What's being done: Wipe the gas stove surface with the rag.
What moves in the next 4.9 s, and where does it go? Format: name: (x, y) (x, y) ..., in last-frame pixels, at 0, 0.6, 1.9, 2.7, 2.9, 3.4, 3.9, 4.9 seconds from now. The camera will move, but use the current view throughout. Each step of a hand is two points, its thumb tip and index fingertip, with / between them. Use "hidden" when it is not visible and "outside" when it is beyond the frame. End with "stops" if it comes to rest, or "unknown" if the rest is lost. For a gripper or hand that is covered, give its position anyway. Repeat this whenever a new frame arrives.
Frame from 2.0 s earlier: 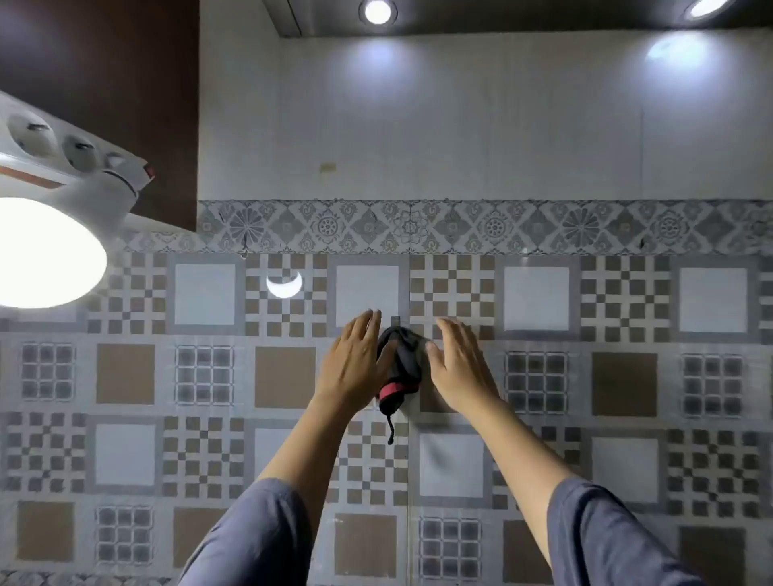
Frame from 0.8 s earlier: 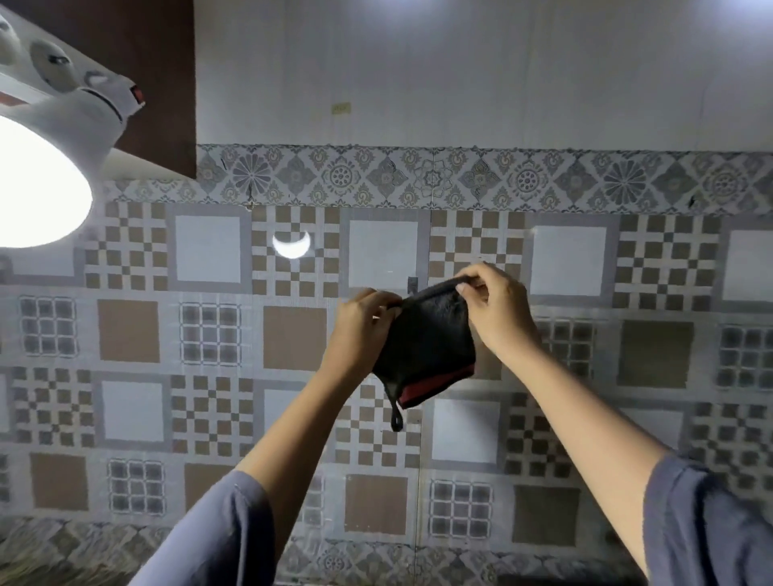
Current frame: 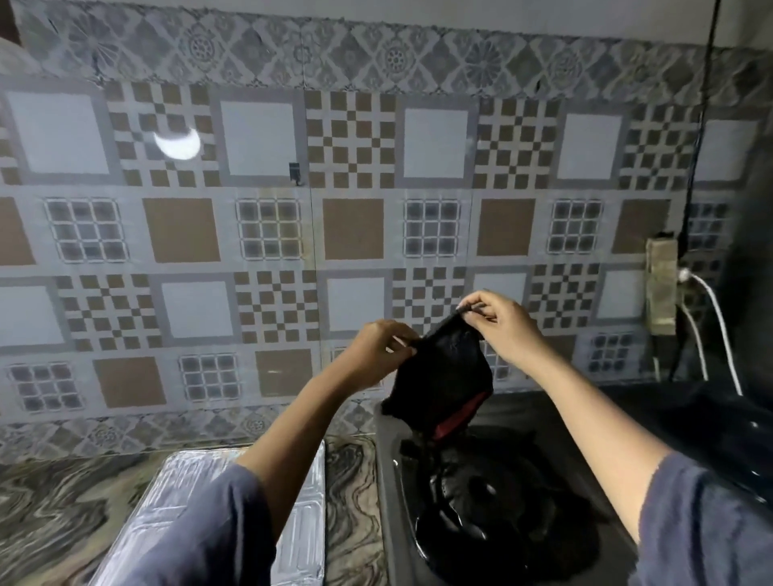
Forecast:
dark gray rag with red trim: (441, 378) (494, 337) (443, 334) (420, 409) (414, 415) (395, 421) (389, 413) (393, 412)
left hand: (411, 344)/(420, 335) (492, 292)/(495, 294) (414, 296)/(420, 292) (389, 396)/(393, 390) (387, 406)/(390, 401) (381, 418)/(379, 405) (381, 422)/(374, 410) (379, 415)/(382, 400)
right hand: (463, 312)/(455, 310) (505, 284)/(502, 275) (450, 300)/(440, 295) (420, 381)/(416, 380) (420, 392)/(412, 386) (399, 419)/(388, 398) (390, 403)/(389, 388) (390, 408)/(373, 402)

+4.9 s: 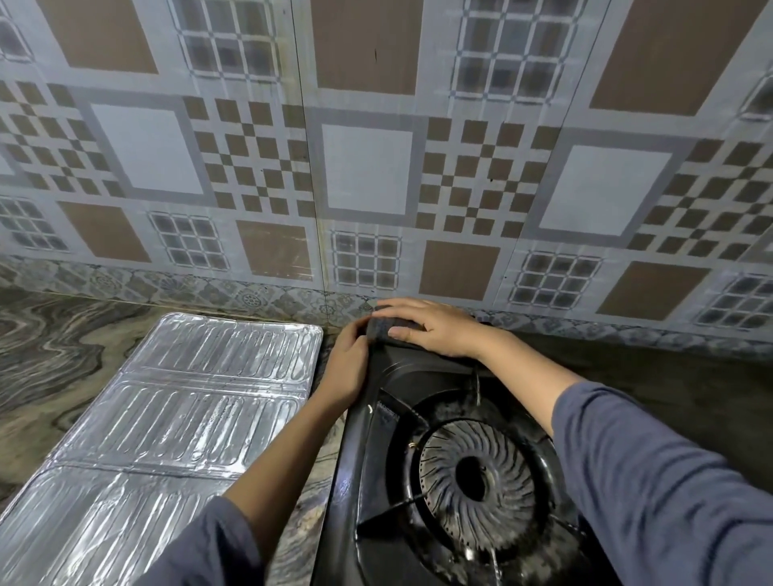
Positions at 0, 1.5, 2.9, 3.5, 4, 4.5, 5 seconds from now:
dark gray rag with red trim: (394, 331) (481, 330) (614, 343) (628, 351) (707, 356) (746, 357) (762, 353)
left hand: (370, 335)/(381, 314) (439, 327)/(437, 316) (566, 355)/(551, 333) (583, 357)/(569, 332) (601, 356)/(583, 334) (605, 357)/(588, 334) (606, 358)/(589, 331)
right hand: (386, 330)/(369, 315) (474, 328)/(465, 311) (620, 336)/(608, 321) (633, 339)/(614, 323) (712, 337)/(698, 332) (763, 339)/(751, 350) (759, 353)/outside

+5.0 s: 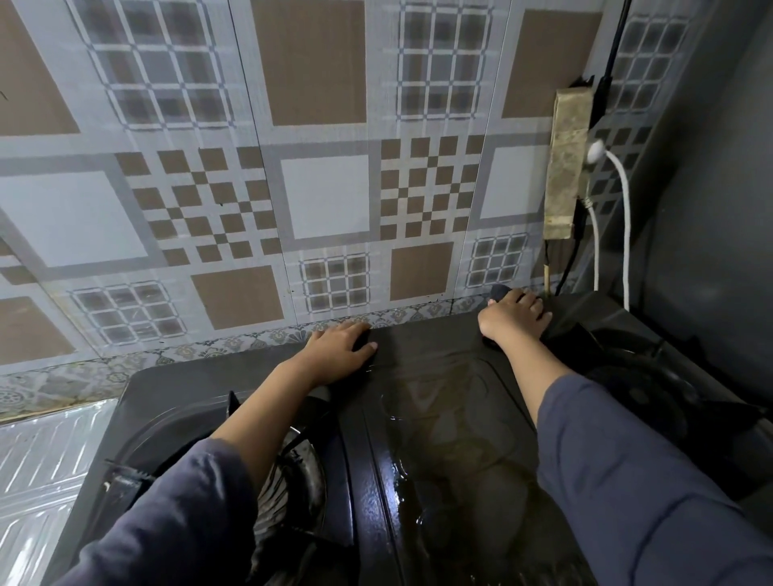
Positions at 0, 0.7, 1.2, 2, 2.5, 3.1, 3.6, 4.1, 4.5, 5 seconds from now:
dark gray rag with red trim: (500, 300) (460, 322) (397, 342) (346, 393) (402, 386) (469, 373) (475, 388) (444, 415) (415, 447) (426, 526)
left hand: (376, 343)/(368, 321) (358, 350)/(354, 324) (335, 355)/(337, 325) (312, 364)/(315, 335) (330, 368)/(337, 340) (404, 374)/(404, 345) (401, 420)/(400, 378) (384, 429)/(391, 386) (380, 432)/(390, 389) (382, 437)/(391, 396)
right hand: (495, 301)/(524, 289) (452, 332)/(488, 313) (390, 345)/(416, 321) (351, 388)/(330, 367) (408, 386)/(390, 367) (469, 377)/(470, 345) (478, 393)/(481, 359) (451, 421)/(450, 382) (423, 453)/(410, 412) (433, 529)/(405, 485)

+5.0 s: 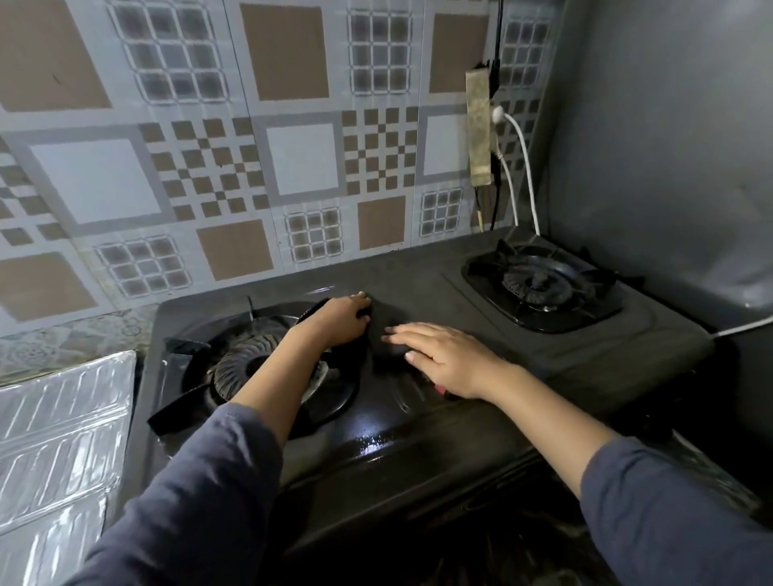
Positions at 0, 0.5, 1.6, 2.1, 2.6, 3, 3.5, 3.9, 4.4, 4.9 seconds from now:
dark gray rag with red trim: (401, 353) (480, 338) (408, 369) (427, 427) (485, 374) (545, 364) (613, 338) (640, 314) (653, 328) (574, 361)
left hand: (365, 315)/(368, 293) (388, 330)/(390, 311) (382, 338)/(390, 320) (386, 343)/(393, 332) (399, 343)/(396, 342) (443, 340)/(435, 327) (472, 333)/(463, 313) (475, 332)/(468, 313) (461, 345)/(450, 322) (444, 366)/(440, 342)
right hand: (405, 350)/(384, 333) (486, 340)/(477, 316) (416, 379)/(400, 350) (441, 426)/(414, 395) (499, 379)/(483, 343) (550, 365)/(530, 333) (626, 342)/(611, 317) (655, 318)/(645, 304) (658, 336)/(664, 322) (581, 371)/(583, 351)

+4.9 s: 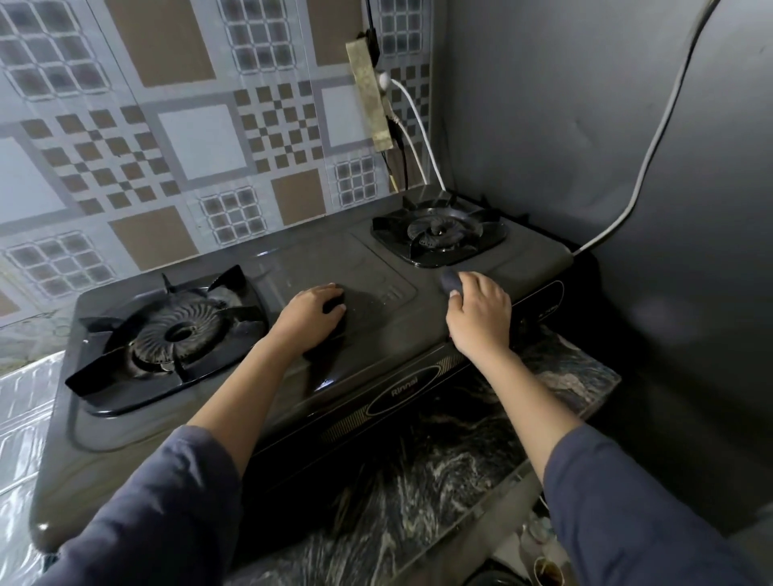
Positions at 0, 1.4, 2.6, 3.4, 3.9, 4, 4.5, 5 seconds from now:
dark gray rag with red trim: (452, 285) (348, 338) (292, 363) (255, 382) (233, 390) (224, 394) (189, 408) (186, 417)
left hand: (343, 306)/(342, 288) (291, 341)/(304, 320) (224, 376)/(238, 345) (176, 400)/(197, 377) (157, 409)/(177, 383) (150, 409)/(170, 381) (131, 435)/(141, 387) (42, 569)/(87, 415)
right hand: (456, 291)/(460, 277) (351, 349)/(360, 329) (292, 378)/(307, 354) (253, 398)/(271, 371) (233, 409)/(253, 382) (223, 413)/(245, 387) (186, 420)/(207, 385) (172, 421)/(193, 384)

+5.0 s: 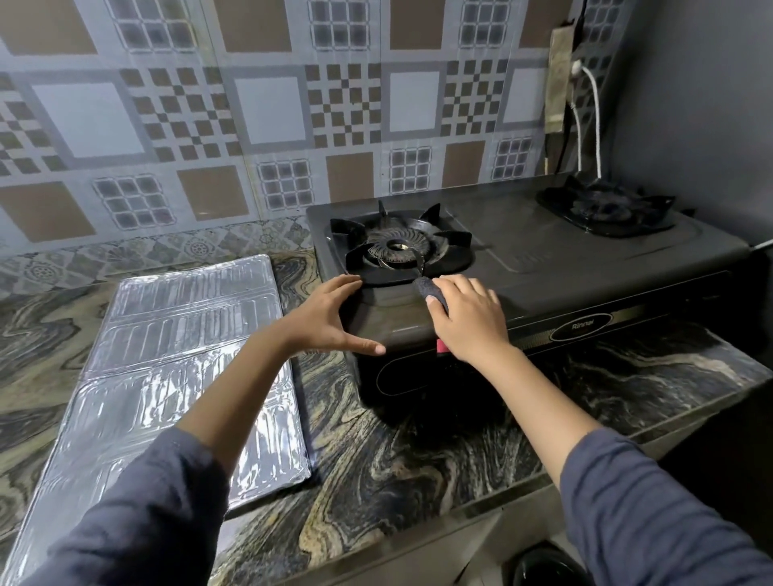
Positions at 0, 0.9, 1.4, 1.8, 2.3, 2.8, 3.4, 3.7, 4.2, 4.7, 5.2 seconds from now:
dark gray rag with red trim: (432, 297) (400, 308) (382, 318) (347, 327) (352, 354) (346, 350) (407, 336) (435, 327) (393, 321) (346, 322) (321, 320)
left hand: (385, 353)/(363, 280) (390, 348)/(344, 291) (389, 370)/(347, 334) (390, 375)/(353, 349) (390, 381)/(357, 361) (378, 393)/(347, 357) (382, 391)/(345, 349) (381, 392)/(346, 350) (381, 393)/(347, 349) (379, 392)/(357, 353) (362, 389)/(359, 363)
right hand: (430, 295)/(434, 276) (406, 301)/(397, 287) (379, 305)/(360, 287) (341, 315)/(322, 298) (332, 347)/(335, 349) (349, 350)/(335, 324) (403, 328)/(400, 303) (437, 309)/(439, 293) (395, 308)/(397, 296) (347, 320)/(347, 304) (326, 305)/(329, 305)

